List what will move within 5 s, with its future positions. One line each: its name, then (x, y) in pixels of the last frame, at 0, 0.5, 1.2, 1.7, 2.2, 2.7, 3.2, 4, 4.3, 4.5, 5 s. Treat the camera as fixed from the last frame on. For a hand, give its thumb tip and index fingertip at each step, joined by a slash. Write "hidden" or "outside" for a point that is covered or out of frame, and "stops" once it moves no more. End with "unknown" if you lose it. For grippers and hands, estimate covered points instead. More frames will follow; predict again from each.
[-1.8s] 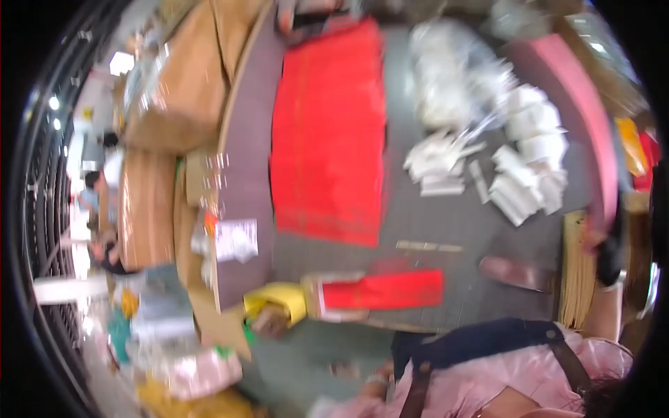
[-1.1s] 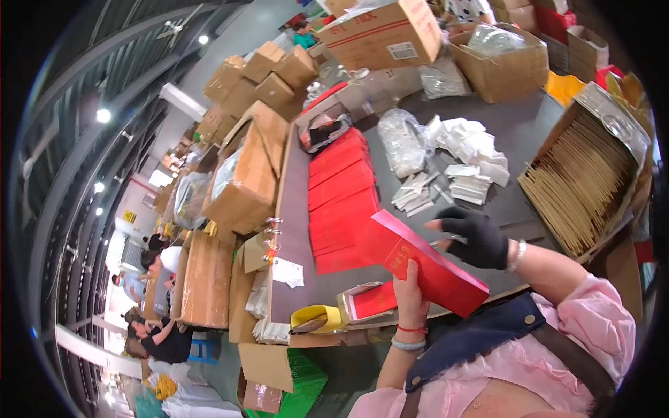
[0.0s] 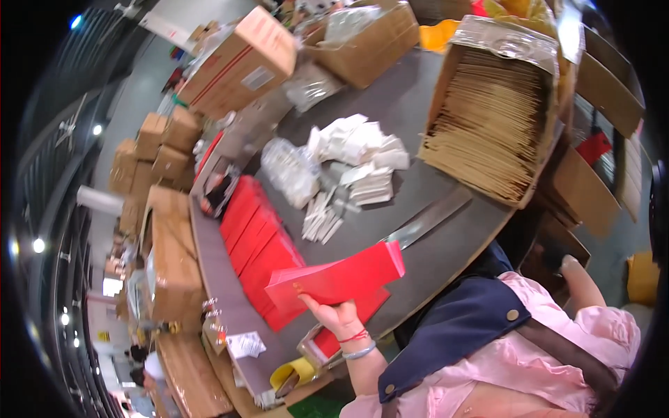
stack of red paper sleeves: (337, 279) (341, 304) (366, 292) (342, 321) stops
long metal scoop: (429, 217) (429, 217) (429, 217) (429, 217) (428, 228) (409, 247) (391, 261) stops
stack of folded white napkins: (369, 185) (369, 185) (369, 185) (369, 185) (369, 185) (369, 185) (368, 191) (390, 215) (388, 210) (384, 209) (372, 194)
left hand: (295, 297)/(307, 276) (317, 327)/(314, 313) (349, 333)/(330, 323) (381, 314)/(357, 284) (384, 305)/(354, 282) (384, 287)/(353, 285) (355, 252)/(342, 243) (340, 254)/(337, 255) (337, 258)/(334, 259) (339, 264)/(336, 265) (341, 267)/(339, 268)
right hand: (522, 258)/(521, 247) (403, 283)/(394, 267) (426, 262)/(416, 251) (392, 290)/(390, 279) (445, 237)/(432, 215) (427, 258)/(407, 239) (381, 214)/(366, 180) (381, 211)/(376, 199) (374, 193)/(376, 188) (375, 200)/(371, 183) (387, 201)/(379, 191)

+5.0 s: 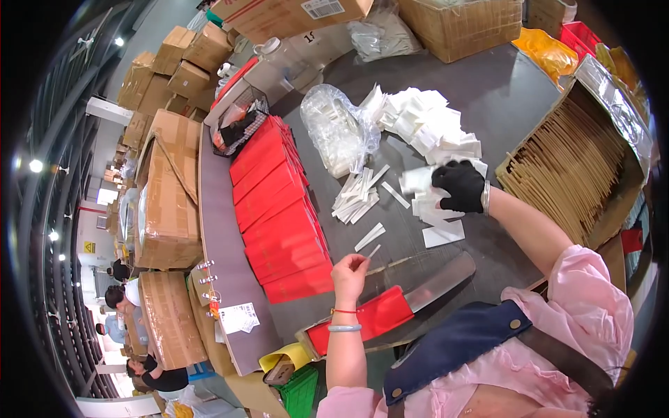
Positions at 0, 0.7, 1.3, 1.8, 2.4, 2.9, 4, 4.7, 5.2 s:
long metal scoop: (432, 287) (432, 287) (432, 287) (432, 287) (432, 287) (465, 262) (431, 286) stops
folded white napkin: (443, 234) (443, 234) (444, 245) (439, 283) hidden hidden hidden hidden hidden
folded white napkin: hidden hidden hidden (434, 236) (434, 236) (434, 236) (434, 236) (438, 239) (438, 278)
wrapped toothpick: (372, 253) (392, 245) (437, 246) hidden hidden hidden hidden hidden hidden
wrapped toothpick: (368, 236) (368, 236) (368, 236) (368, 236) (368, 236) (368, 236) (369, 234) (435, 233) (441, 276)
wrapped toothpick: (371, 239) (371, 239) (371, 239) (371, 239) (371, 239) (371, 239) (373, 236) (391, 248) (405, 258)
pair of wooden chopsticks: hidden hidden hidden (449, 274) hidden hidden hidden hidden (455, 246)
red paper sleeve: hidden hidden hidden (356, 325) (363, 319) (299, 286) stops
left hand: (368, 260)/(364, 259) (386, 253)/(384, 252) (431, 254)/(425, 243) (420, 305)/(410, 285) (423, 303)/(419, 277) (377, 297)/(362, 281) (366, 247)/(359, 241) (423, 243)/(420, 235) (428, 290)/(424, 285)
right hand: (444, 208)/(438, 191) (554, 192)/(556, 174) (582, 204)/(582, 193) (496, 261)/(489, 255) (435, 299)/(431, 278) (470, 277)/(469, 246) (505, 225)/(505, 204) (585, 199)/(587, 192) (500, 248)/(493, 239)

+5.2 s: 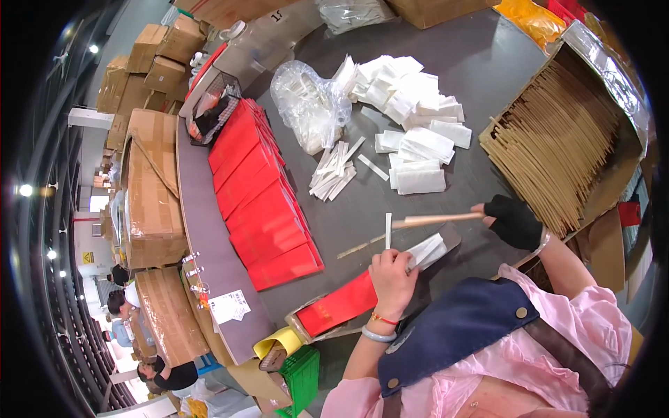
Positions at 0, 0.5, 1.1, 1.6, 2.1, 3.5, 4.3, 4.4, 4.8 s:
long metal scoop: (420, 256) (420, 256) (429, 245) (443, 215) (446, 236) (433, 251) (413, 258) stops
folded white napkin: (424, 252) (416, 264) hidden hidden hidden hidden hidden hidden hidden
folded white napkin: hidden hidden hidden hidden hidden hidden (418, 186) (419, 185) (423, 254)
wrapped toothpick: (388, 231) (388, 231) (388, 231) (388, 231) (388, 231) (388, 231) (419, 185) (420, 185) (424, 254)
pair of wooden chopsticks: (439, 218) (426, 253) hidden hidden hidden hidden hidden hidden hidden
red paper sleeve: (347, 303) (345, 302) (350, 299) (331, 266) (286, 269) stops
left hand: (415, 265)/(410, 260) (405, 287)/(390, 262) (408, 273)/(409, 253) (368, 265)/(370, 249) (394, 274)/(359, 261) (394, 277)/(354, 263) (408, 198)/(406, 196) (409, 201)/(407, 200) (413, 267)/(409, 265)
right hand: (488, 220)/(480, 209) (462, 235)/(457, 232) (434, 261)/(422, 234) (455, 234)/(446, 198) (454, 256)/(442, 224) (438, 271)/(425, 242) (563, 168)/(566, 162) (564, 169)/(566, 162) (538, 184)/(535, 168)

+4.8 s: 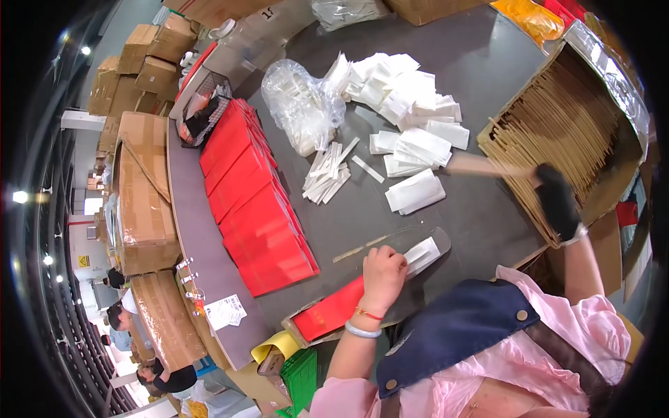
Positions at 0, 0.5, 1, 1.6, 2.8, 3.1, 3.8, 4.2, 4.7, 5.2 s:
long metal scoop: (411, 261) (411, 261) (421, 250) (432, 248) (409, 259) stops
pile of wrapped toothpicks: (326, 175) (326, 175) (326, 175) (326, 175) (324, 174) (351, 197) (349, 227) stops
folded white napkin: hidden hidden hidden hidden hidden hidden (419, 191) (415, 186) (424, 226) (417, 261)
pair of wooden chopsticks: (491, 168) (416, 253) hidden hidden hidden hidden hidden hidden hidden hidden
pair of wooden chopsticks: hidden hidden hidden hidden hidden hidden hidden hidden (451, 208) (414, 257)
red paper sleeve: (343, 306) (344, 303) (347, 298) (289, 290) stops
left hand: (409, 270)/(405, 268) (408, 283)/(390, 258) (399, 277)/(403, 261) (391, 280)/(352, 267) (360, 199)/(340, 175) (377, 225)/(362, 199) (401, 204)/(395, 196) (400, 200)/(392, 181) (413, 240)/(405, 235) (408, 285)/(389, 260)
right hand: (535, 185)/(532, 168) (439, 241)/(435, 236) (434, 262)/(418, 235) (451, 261)/(438, 231) (423, 257)/(411, 223) (460, 235)/(457, 206) (567, 171)/(571, 161) (570, 168)/(572, 157) (496, 211)/(491, 207) (440, 248)/(428, 241)

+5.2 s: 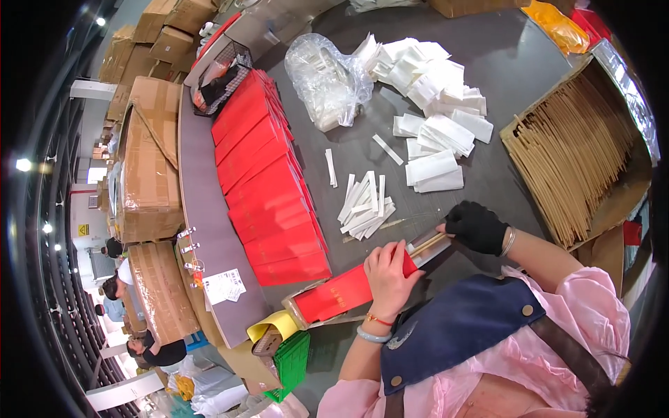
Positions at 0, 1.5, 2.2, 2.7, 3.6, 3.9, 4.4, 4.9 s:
long metal scoop: (429, 251) (429, 251) (429, 251) (429, 251) (429, 251) (429, 251) (418, 238) (424, 239)
folded white napkin: hidden hidden (433, 168) (431, 242) (421, 250) (419, 240) hidden hidden
red paper sleeve: (350, 288) (291, 272) stops
red paper sleeve: hidden hidden hidden (349, 288) (349, 287) (351, 285) (355, 282) (340, 269)
left hand: (418, 274)/(401, 245) (391, 207)/(377, 198) (419, 179)/(410, 168) (418, 257)/(412, 246) (415, 274)/(401, 243) unknown
right hand: (452, 239)/(442, 230) (458, 227)/(455, 199) (578, 175)/(582, 172) (580, 177)/(583, 164) (437, 241)/(433, 239) (429, 246)/(428, 239) (442, 225)/(441, 214) (458, 233)/(451, 209)

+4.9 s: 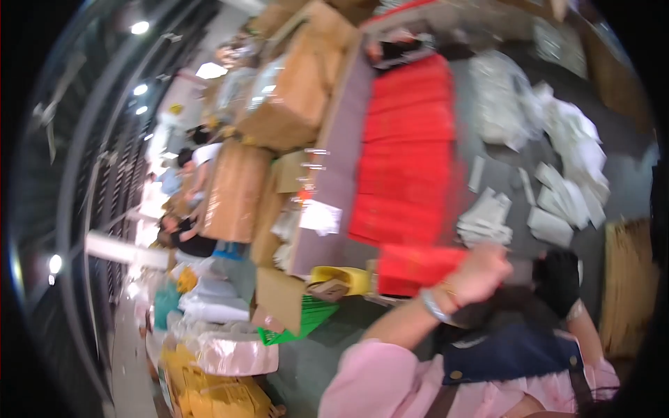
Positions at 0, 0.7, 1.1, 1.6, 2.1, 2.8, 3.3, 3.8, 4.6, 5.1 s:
long metal scoop: (526, 271) (539, 277) (532, 274) (532, 274) (532, 274) (532, 274) (537, 265) (548, 277) (540, 283) (497, 287)
folded white napkin: hidden hidden (541, 227) (546, 228) (516, 281) (509, 280) hidden hidden hidden hidden
pair of wooden chopsticks: hidden hidden hidden hidden (591, 254) (512, 281) hidden hidden hidden hidden
red paper sleeve: (434, 262) (387, 241) (387, 241) (387, 241) (387, 241) (387, 241) (387, 241) hidden hidden hidden
red paper sleeve: hidden hidden hidden hidden (432, 282) (436, 282) (441, 281) (388, 241) stops
left hand: (494, 275)/(492, 273) (482, 285)/(462, 258) (486, 226)/(479, 223) (531, 232)/(532, 223) (496, 286)/(498, 274) (496, 299)/(502, 267) (496, 290)/(515, 271) (479, 283)/(460, 252) (483, 287)/(460, 257) (477, 257)/(473, 231)
right hand: (537, 286)/(544, 263) (519, 304)/(529, 273) (563, 274)/(576, 249) (628, 303)/(631, 301) (606, 293)/(610, 280) (514, 288)/(514, 278) (517, 291)/(527, 262) (529, 298)/(542, 268) (524, 303)/(534, 274) (506, 294)/(513, 259)

